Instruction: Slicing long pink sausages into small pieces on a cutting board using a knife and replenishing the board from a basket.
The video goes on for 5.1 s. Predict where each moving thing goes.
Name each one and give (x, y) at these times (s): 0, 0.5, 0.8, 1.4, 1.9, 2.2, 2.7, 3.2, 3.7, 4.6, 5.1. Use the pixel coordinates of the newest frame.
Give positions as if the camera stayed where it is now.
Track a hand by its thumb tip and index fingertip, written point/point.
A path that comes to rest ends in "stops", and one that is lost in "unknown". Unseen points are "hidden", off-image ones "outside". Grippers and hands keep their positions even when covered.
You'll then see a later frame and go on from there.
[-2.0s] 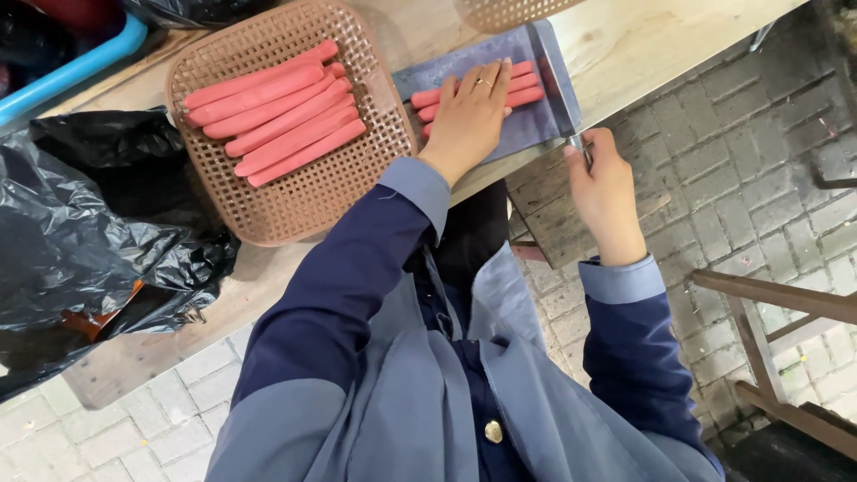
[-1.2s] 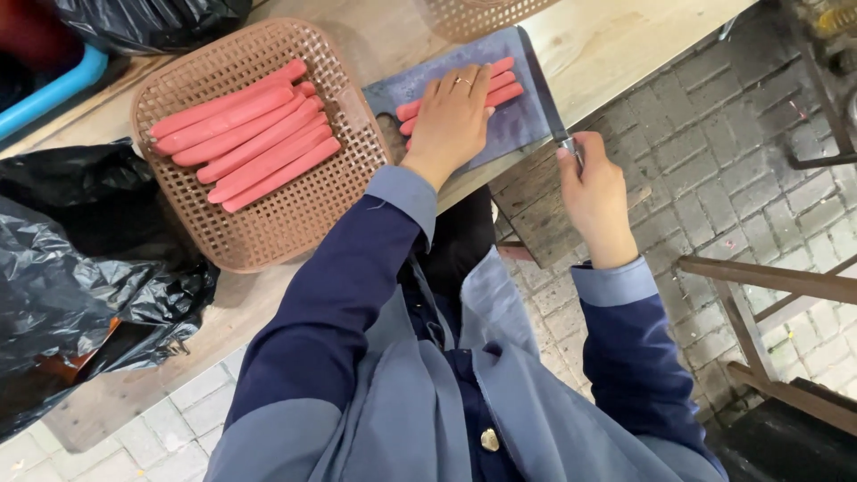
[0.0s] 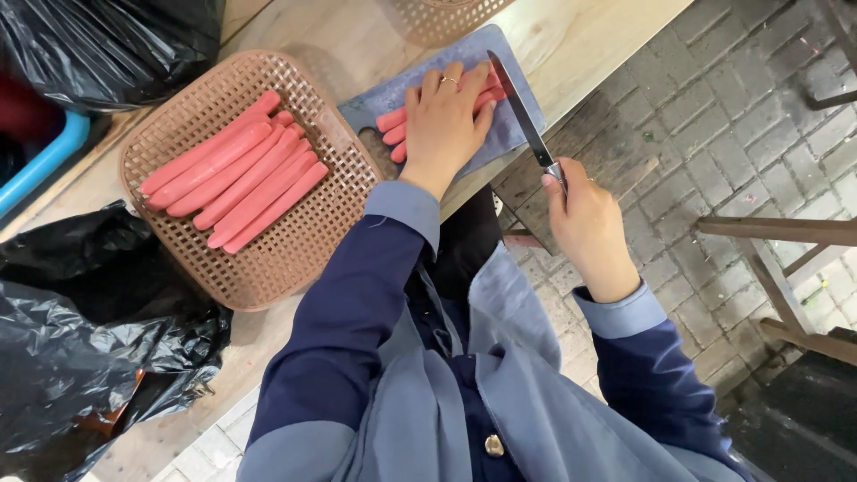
kitchen knife: (534, 137) (535, 128) (526, 112) (528, 108) (522, 119) (509, 106) (522, 102) (517, 114) (504, 100) (529, 107) (523, 104)
right hand: (550, 179)/(556, 173) (555, 162)/(572, 176) (541, 142)/(558, 156) (538, 140)/(556, 156) (532, 155)/(558, 173) (514, 138)/(536, 151) (532, 128)/(546, 138) (532, 151)/(541, 145) (511, 130)/(529, 138) (537, 137)/(533, 94) (535, 135)/(529, 94)

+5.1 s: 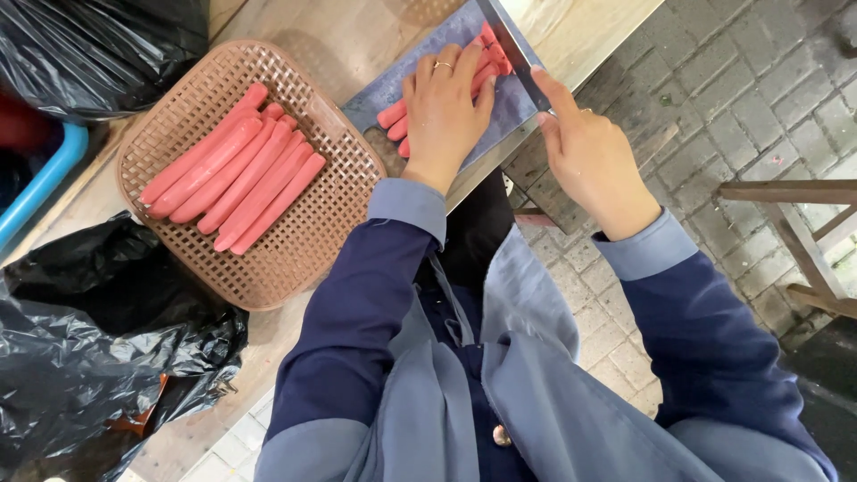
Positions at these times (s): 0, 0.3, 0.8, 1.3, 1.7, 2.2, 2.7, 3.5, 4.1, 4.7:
kitchen knife: (532, 84) (528, 86) (521, 95) (507, 80) (513, 88) (508, 91) (499, 86) (512, 102) (497, 89) (501, 98)
left hand: (487, 79)/(477, 52) (486, 81)/(476, 49) (486, 82)/(477, 51) (487, 80)/(474, 49) (487, 83)/(474, 51) (486, 86)/(473, 52) (483, 89)/(474, 56) (482, 88)/(470, 59) (483, 92)/(470, 61) (477, 96)/(467, 62)
right hand: (546, 118)/(538, 72) (544, 122)/(536, 75) (545, 130)/(534, 92) (514, 118)/(506, 80) (528, 119)/(518, 77) (526, 124)/(515, 91) (507, 123)/(504, 78) (531, 140)/(523, 98) (504, 132)/(495, 92) (515, 139)/(508, 96)

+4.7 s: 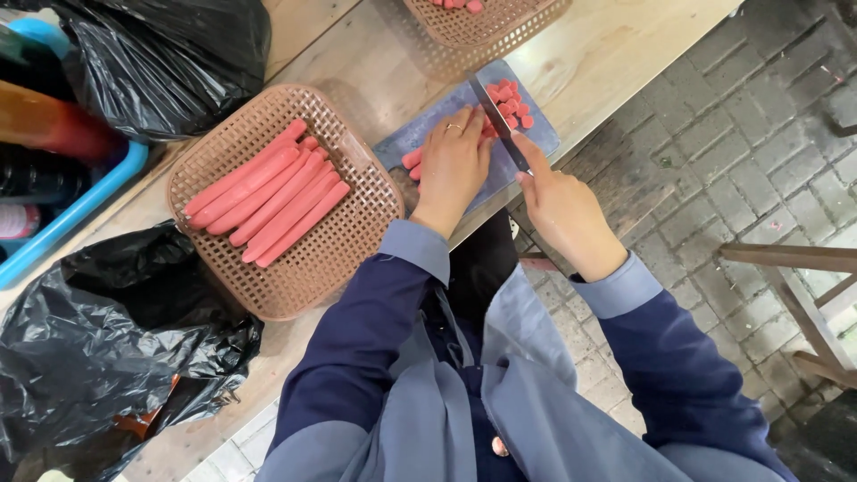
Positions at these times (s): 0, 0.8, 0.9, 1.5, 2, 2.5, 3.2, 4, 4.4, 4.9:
kitchen knife: (510, 142) (501, 134) (503, 138) (508, 148) (492, 132) (500, 143) (489, 132) (501, 149) (484, 129) (493, 136)
right hand: (521, 178)/(517, 141) (507, 169)/(499, 132) (509, 167)/(503, 130) (521, 182)/(514, 147) (497, 168)/(491, 132) (511, 175)/(505, 138) (496, 169)/(488, 130) (512, 181)/(503, 146) (491, 166)/(485, 132) (502, 169)/(495, 130)

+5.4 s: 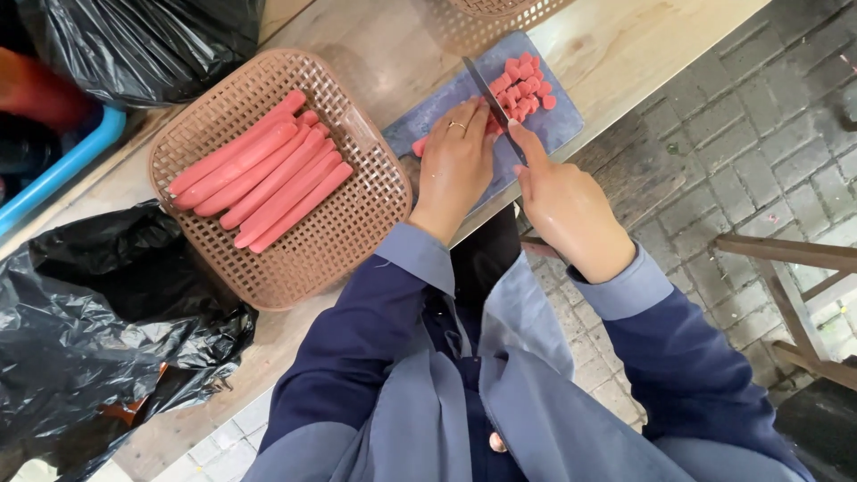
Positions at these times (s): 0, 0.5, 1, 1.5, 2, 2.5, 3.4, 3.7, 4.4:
kitchen knife: (510, 134) (500, 118) (510, 136) (497, 118) (504, 123) (504, 143) (503, 130) (514, 134) (500, 140)
left hand: (493, 133)/(485, 103) (498, 132)/(486, 103) (492, 136)/(482, 106) (490, 137)/(483, 107) (491, 139)/(478, 108) (489, 139)/(480, 110) (489, 142)/(480, 107) (484, 145)/(477, 109) (477, 144)/(474, 111)
right hand: (522, 169)/(513, 130) (503, 151)/(498, 104) (520, 173)/(513, 126) (504, 162)/(499, 124) (509, 160)/(502, 108) (516, 181)/(508, 141) (511, 161)/(506, 117) (526, 171)/(519, 121) (511, 180)/(504, 138)

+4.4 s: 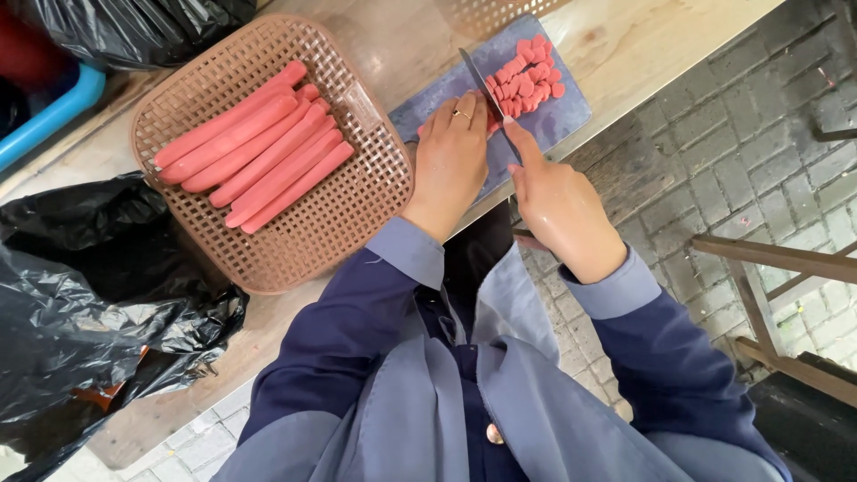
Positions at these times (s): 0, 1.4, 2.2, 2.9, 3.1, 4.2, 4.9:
kitchen knife: (506, 129) (505, 132) (503, 118) (502, 134) (498, 128) (501, 142) (488, 118)
left hand: (480, 131)/(479, 97) (479, 128)/(478, 104) (481, 135)/(478, 102) (469, 139)/(477, 109) (462, 138)/(474, 105) (466, 139)/(470, 107) (471, 137)/(470, 106)
right hand: (516, 169)/(510, 126) (517, 171)/(510, 129) (516, 160)/(511, 109) (517, 175)/(509, 130) (508, 166)/(501, 127) (511, 180)/(506, 131) (495, 161)/(493, 114)

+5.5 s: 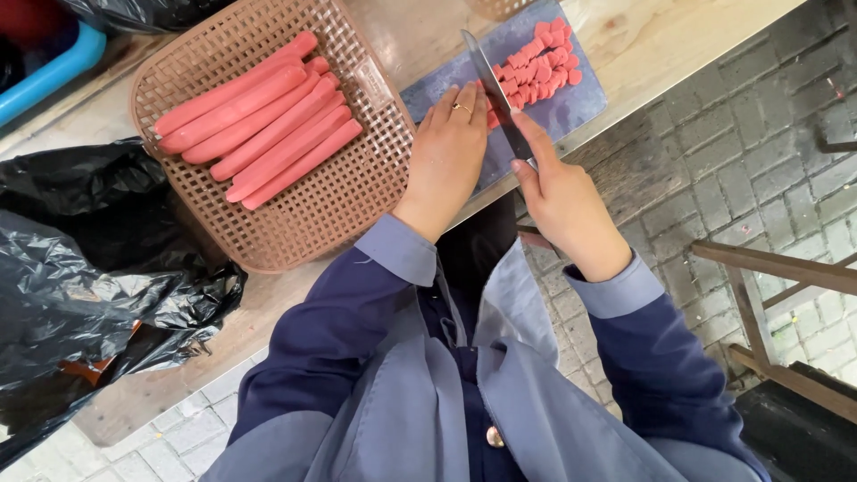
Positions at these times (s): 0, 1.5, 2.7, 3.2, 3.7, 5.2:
kitchen knife: (510, 126) (515, 103) (498, 124) (497, 117) (496, 137) (495, 140)
left hand: (475, 125)/(479, 91) (489, 129)/(475, 84) (470, 124)/(471, 93) (482, 141)/(469, 94) (463, 129)/(468, 97) (454, 129)/(461, 110)
right hand: (519, 165)/(515, 113) (522, 140)/(525, 87) (504, 163)/(499, 115) (507, 157)/(503, 103) (507, 176)/(502, 123) (506, 179)/(500, 126)

